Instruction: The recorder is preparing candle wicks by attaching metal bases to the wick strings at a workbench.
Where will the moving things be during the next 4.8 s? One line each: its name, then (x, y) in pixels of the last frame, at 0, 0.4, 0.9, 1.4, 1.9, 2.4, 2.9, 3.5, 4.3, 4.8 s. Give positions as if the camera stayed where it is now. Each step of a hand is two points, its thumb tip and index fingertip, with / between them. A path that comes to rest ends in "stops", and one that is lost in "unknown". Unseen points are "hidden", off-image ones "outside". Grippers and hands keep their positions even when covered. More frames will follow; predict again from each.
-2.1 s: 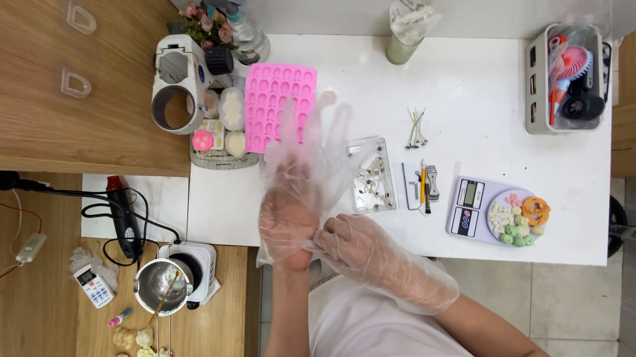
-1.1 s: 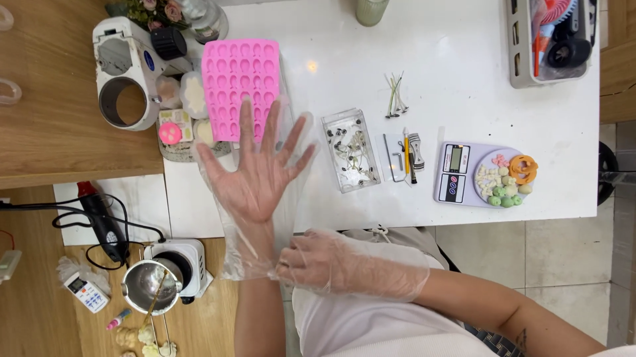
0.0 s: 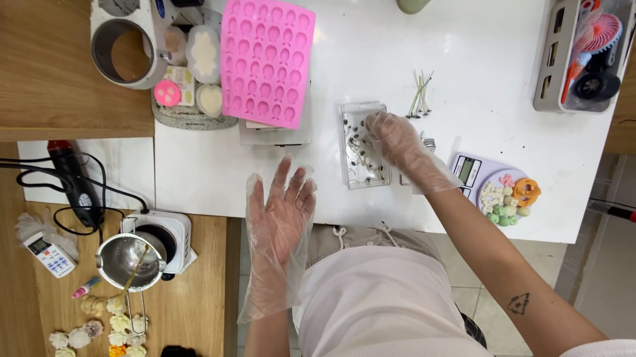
bunch of white candle wicks with metal bases: hidden hidden hidden (347, 180) (361, 196) (347, 202) (331, 208) (338, 200) (346, 191) (352, 224)
left hand: (255, 178)/(288, 161) (323, 187)/(336, 184) (356, 177)/(360, 171) (344, 183)/(345, 170) (375, 211)/(382, 190) (389, 236)/(408, 237) (349, 220)/(362, 206) (321, 192)/(333, 183) (356, 201)/(360, 181) (367, 235)/(376, 227)
right hand: (379, 127)/(380, 124) (382, 159)/(382, 143) (364, 186)/(362, 176) (367, 166)/(355, 182) (366, 180)/(354, 174) (376, 162)/(369, 166) (344, 137)/(343, 128) (353, 141)/(355, 135) (364, 199)/(362, 185) (384, 216)/(369, 207)

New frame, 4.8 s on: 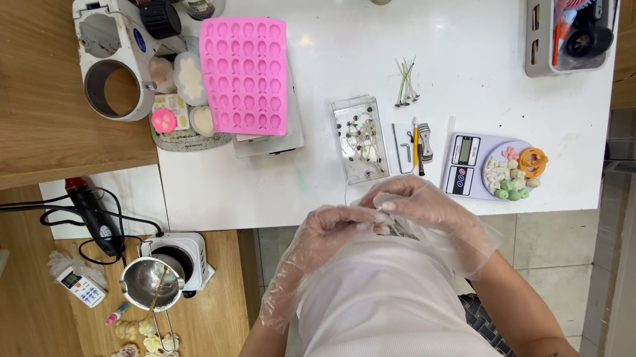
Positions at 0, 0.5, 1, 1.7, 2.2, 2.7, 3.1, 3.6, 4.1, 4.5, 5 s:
bunch of white candle wicks with metal bases: (350, 218) (364, 229) (359, 218) (347, 213) (333, 202) (342, 173) (361, 173) (351, 194) (374, 171) (361, 183) (358, 182)
left hand: (365, 228)/(374, 219) (380, 238)/(390, 228) (364, 225)/(380, 220) (358, 220)/(371, 215) (341, 208)/(354, 203) (356, 168)/(359, 170) (364, 169)/(371, 177) (346, 178)/(360, 196) (373, 168)/(383, 187) (353, 166)/(374, 179) (339, 163)/(373, 174)
right hand: (382, 207)/(368, 199) (373, 216)/(370, 214) (362, 192)/(359, 198) (361, 126)/(366, 124) (373, 129)/(372, 130) (368, 175)/(368, 167) (379, 149)/(377, 147) (412, 114)/(414, 110) (383, 142)/(379, 140) (430, 111)/(427, 116) (392, 181)/(389, 169)

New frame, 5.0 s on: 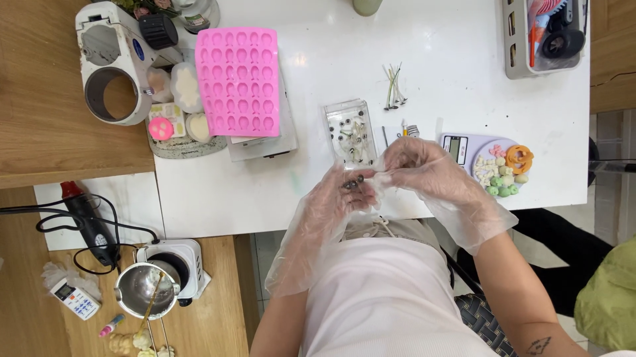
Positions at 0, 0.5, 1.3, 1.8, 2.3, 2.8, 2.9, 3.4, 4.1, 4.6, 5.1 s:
bunch of white candle wicks with metal bases: (355, 182) (363, 208) (355, 231) (316, 223) (317, 219) (314, 214) (312, 213) (317, 207) (336, 186) (351, 177) (364, 201)
left hand: (335, 164)/(369, 174) (373, 206)/(382, 205) (362, 242)/(370, 250) (310, 234)/(321, 237) (316, 228)/(328, 230) (311, 220)/(321, 218) (311, 219)/(322, 217) (314, 211)/(325, 208) (317, 174)/(345, 177) (338, 180)/(351, 170) (379, 207)/(385, 200)
right hand: (388, 181)/(385, 169) (385, 207)/(384, 187) (393, 213)/(383, 203) (395, 125)/(392, 114) (378, 123)/(372, 109) (378, 121)/(391, 115) (381, 124)/(392, 121) (377, 143)/(377, 138) (390, 141)/(386, 144) (384, 155)/(378, 158) (374, 154)/(370, 154)

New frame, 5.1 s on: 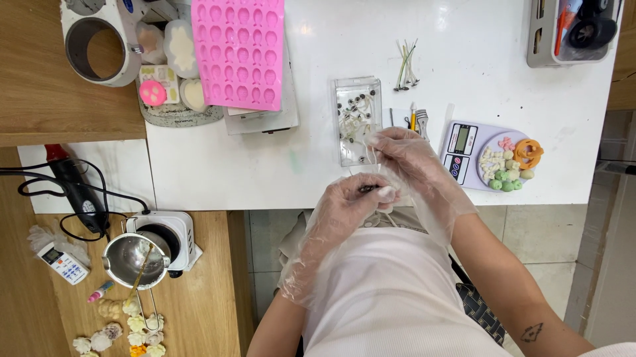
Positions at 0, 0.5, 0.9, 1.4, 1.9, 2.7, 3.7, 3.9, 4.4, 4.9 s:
bunch of white candle wicks with metal bases: (368, 185) (363, 202) (370, 197) (365, 223) (343, 190) (351, 173) (338, 210) (329, 200) (325, 184) (341, 180)
left hand: (384, 192)/(390, 186) (389, 220)/(397, 205) (388, 229)/(399, 228) (375, 226)/(390, 230) (346, 206)/(354, 206) (326, 162)/(359, 165) (354, 232)/(360, 224) (345, 222)/(351, 215) (342, 186)/(344, 178) (359, 182)/(360, 177)
right hand: (379, 139)/(374, 139) (392, 140)/(373, 146) (378, 208)/(356, 210) (370, 197)/(360, 215) (365, 134)/(363, 118) (391, 144)/(380, 150) (388, 153)/(391, 143) (361, 150)/(379, 135) (378, 146)/(378, 141) (380, 192)/(383, 165)

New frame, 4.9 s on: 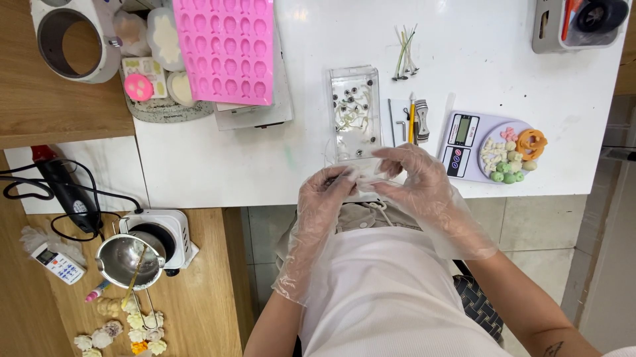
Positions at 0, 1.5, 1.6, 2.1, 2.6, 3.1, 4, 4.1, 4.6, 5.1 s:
bunch of white candle wicks with metal bases: (333, 175) (349, 193) (354, 199) (344, 197) (335, 196) (337, 193) (334, 191) (333, 189) (331, 192) (329, 196)
left hand: (352, 177)/(353, 172) (371, 213)/(377, 206) (375, 218)/(381, 211) (360, 219)/(367, 212) (353, 220)/(359, 209) (350, 214)/(358, 203) (351, 208)/(356, 200) (352, 208)/(357, 201) (347, 206)/(353, 198) (347, 211)/(351, 199)
right hand: (372, 187)/(375, 160) (381, 182)/(386, 197) (378, 185)/(385, 198) (383, 130)/(384, 134) (356, 108)/(364, 98) (378, 118)/(378, 108) (372, 140)/(378, 133) (371, 145)/(375, 138) (389, 126)/(391, 121) (366, 140)/(373, 124)

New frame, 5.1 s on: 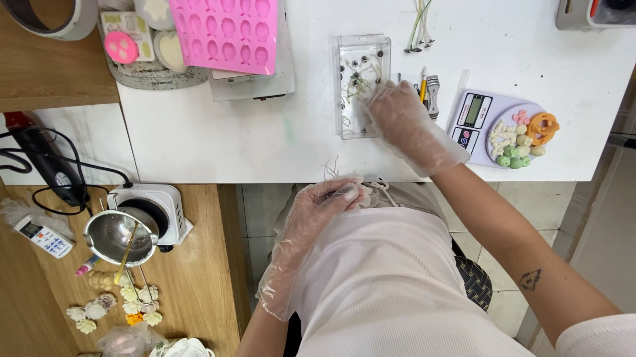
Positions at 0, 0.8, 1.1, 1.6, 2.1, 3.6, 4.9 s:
bunch of white candle wicks with metal bases: (332, 177) (331, 176) (332, 176) (343, 184) (391, 194) (426, 28) (447, 2)
left hand: (351, 192)/(355, 181) (349, 193)/(353, 181) (350, 191)/(354, 180) (358, 212)/(369, 198) (392, 234)/(406, 225) (432, 76)/(425, 59) outside
right hand: (370, 119)/(378, 103) (378, 92)/(378, 94) (387, 115)/(380, 106) (399, 151)/(394, 170) (405, 214)/(379, 217) (428, 39)/(422, 32) (447, 47)/(453, 35)

